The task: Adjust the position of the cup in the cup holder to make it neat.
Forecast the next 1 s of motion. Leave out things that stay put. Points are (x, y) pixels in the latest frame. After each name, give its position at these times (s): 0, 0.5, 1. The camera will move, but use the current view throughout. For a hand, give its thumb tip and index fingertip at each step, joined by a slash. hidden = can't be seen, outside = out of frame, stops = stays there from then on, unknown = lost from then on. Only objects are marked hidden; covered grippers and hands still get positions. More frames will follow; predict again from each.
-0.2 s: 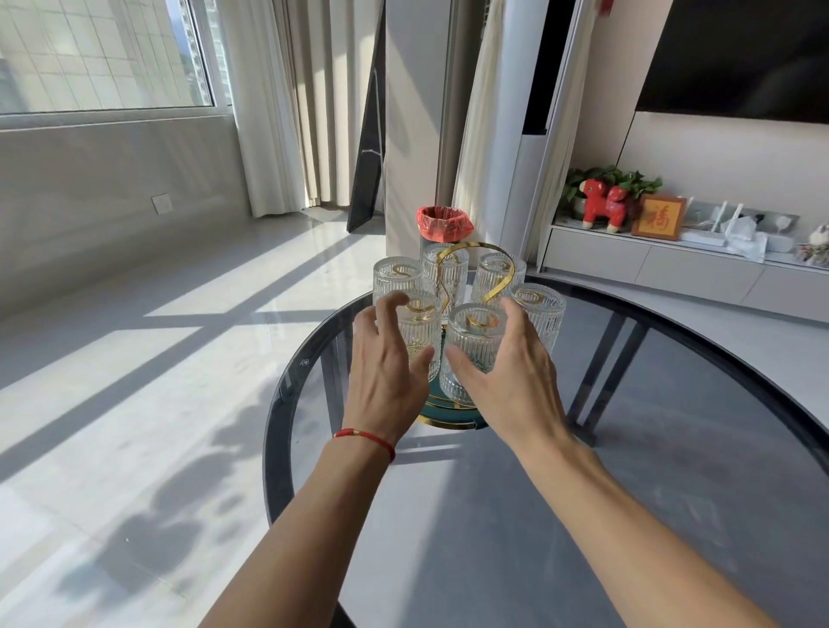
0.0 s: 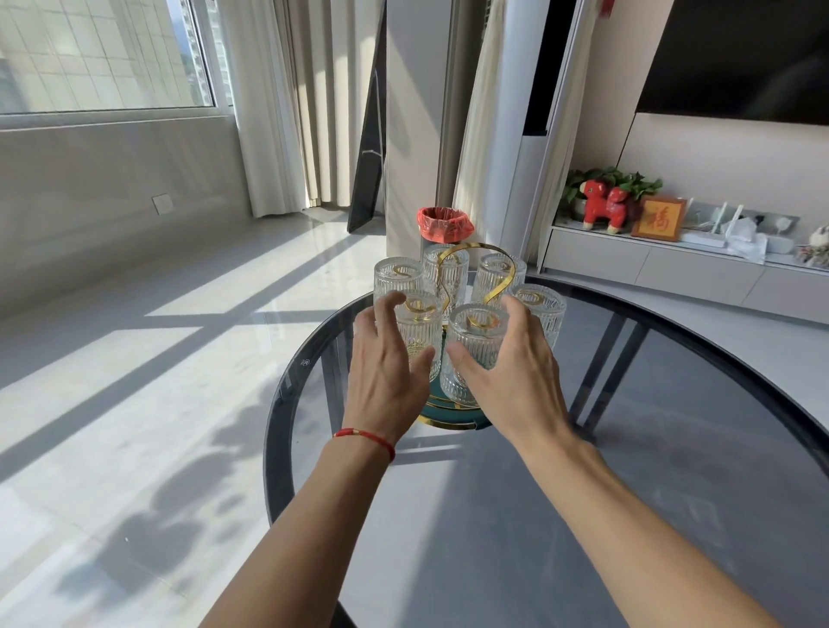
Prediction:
left hand: (430, 351)/(405, 299) (430, 348)/(395, 292) (451, 362)/(469, 334)
right hand: (451, 340)/(505, 291) (454, 338)/(502, 293) (487, 353)/(489, 317)

